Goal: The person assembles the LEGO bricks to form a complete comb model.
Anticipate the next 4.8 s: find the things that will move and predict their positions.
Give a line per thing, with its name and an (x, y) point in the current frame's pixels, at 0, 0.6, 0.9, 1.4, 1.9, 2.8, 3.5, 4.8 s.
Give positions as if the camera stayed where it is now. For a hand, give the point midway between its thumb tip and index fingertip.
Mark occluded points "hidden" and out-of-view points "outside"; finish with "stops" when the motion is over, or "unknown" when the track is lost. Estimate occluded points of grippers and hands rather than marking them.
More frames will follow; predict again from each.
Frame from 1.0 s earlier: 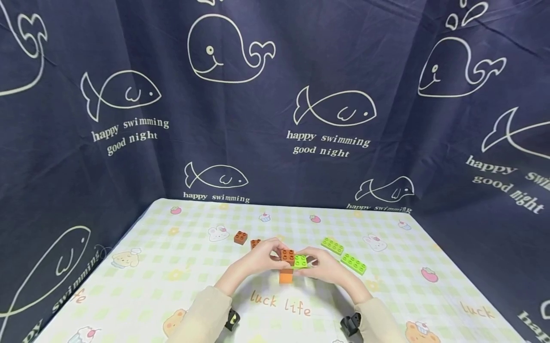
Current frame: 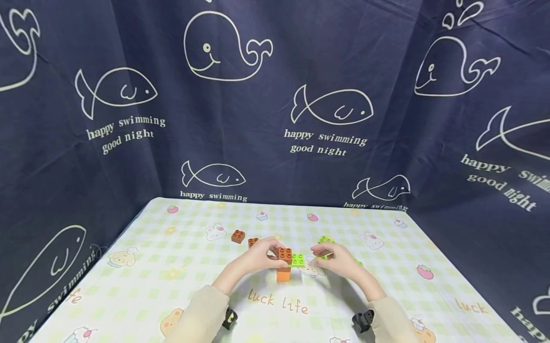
lime green 2x4 LEGO plate: (350, 261) (350, 261) (350, 261) (350, 261) (350, 261) (350, 260) (349, 260) (344, 249)
right hand: (317, 257) (330, 250) (336, 247) (347, 249) (354, 253) (358, 263) (356, 264) (350, 252)

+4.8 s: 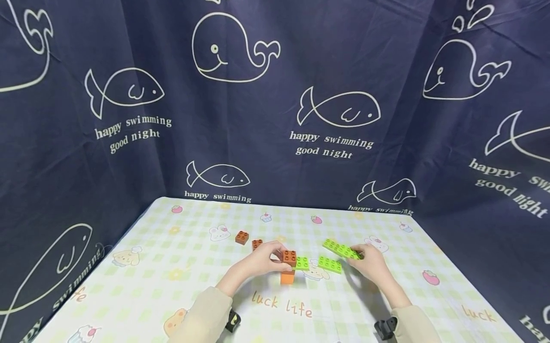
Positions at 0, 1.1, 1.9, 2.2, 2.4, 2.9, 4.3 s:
lime green 2x4 LEGO plate: (349, 252) (331, 248) (318, 247) (314, 247) (312, 247) (305, 247) (297, 254)
right hand: (355, 255) (336, 248) (323, 248) (320, 248) (318, 247) (310, 248) (300, 256)

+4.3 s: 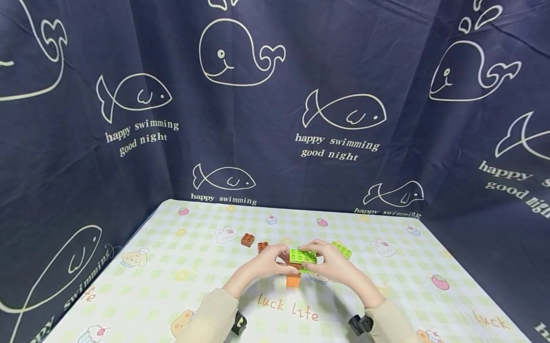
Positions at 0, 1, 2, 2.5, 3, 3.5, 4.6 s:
left hand: (298, 268) (299, 269) (299, 268) (299, 269) (299, 269) (300, 268) (289, 251)

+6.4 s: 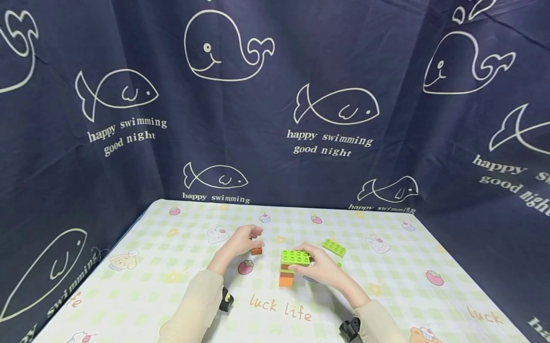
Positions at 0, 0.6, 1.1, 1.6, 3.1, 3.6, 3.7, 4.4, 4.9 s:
brown 2x2 LEGO brick: (256, 249) (255, 246) (255, 246) (257, 246) (275, 239) (282, 239) (284, 240) (289, 248) (290, 251)
left hand: (268, 239) (264, 248) (263, 250) (264, 249) (280, 240) (287, 240) (289, 241) (293, 249) (294, 252)

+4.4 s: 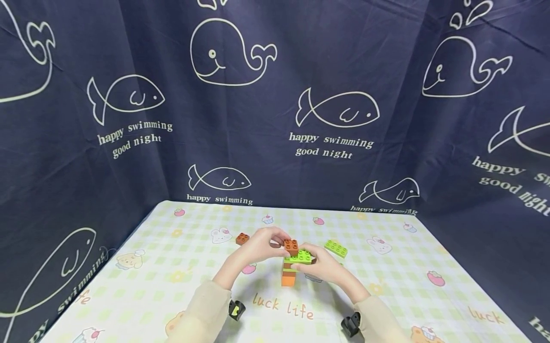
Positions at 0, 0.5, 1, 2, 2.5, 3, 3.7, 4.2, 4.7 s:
right hand: (296, 260) (296, 260) (296, 260) (297, 260) (297, 261) (297, 261) (311, 263) (319, 263) (327, 259)

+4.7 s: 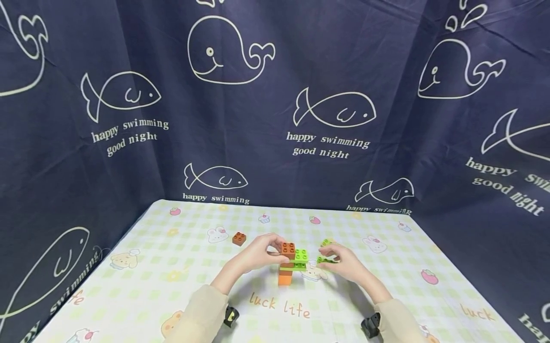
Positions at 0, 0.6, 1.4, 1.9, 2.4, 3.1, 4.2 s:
lime green 2x4 LEGO plate: (327, 262) (328, 264) (327, 263) (327, 263) (329, 255) (326, 246) (304, 238)
right hand: (324, 258) (332, 261) (332, 266) (331, 266) (334, 258) (329, 247) (307, 239)

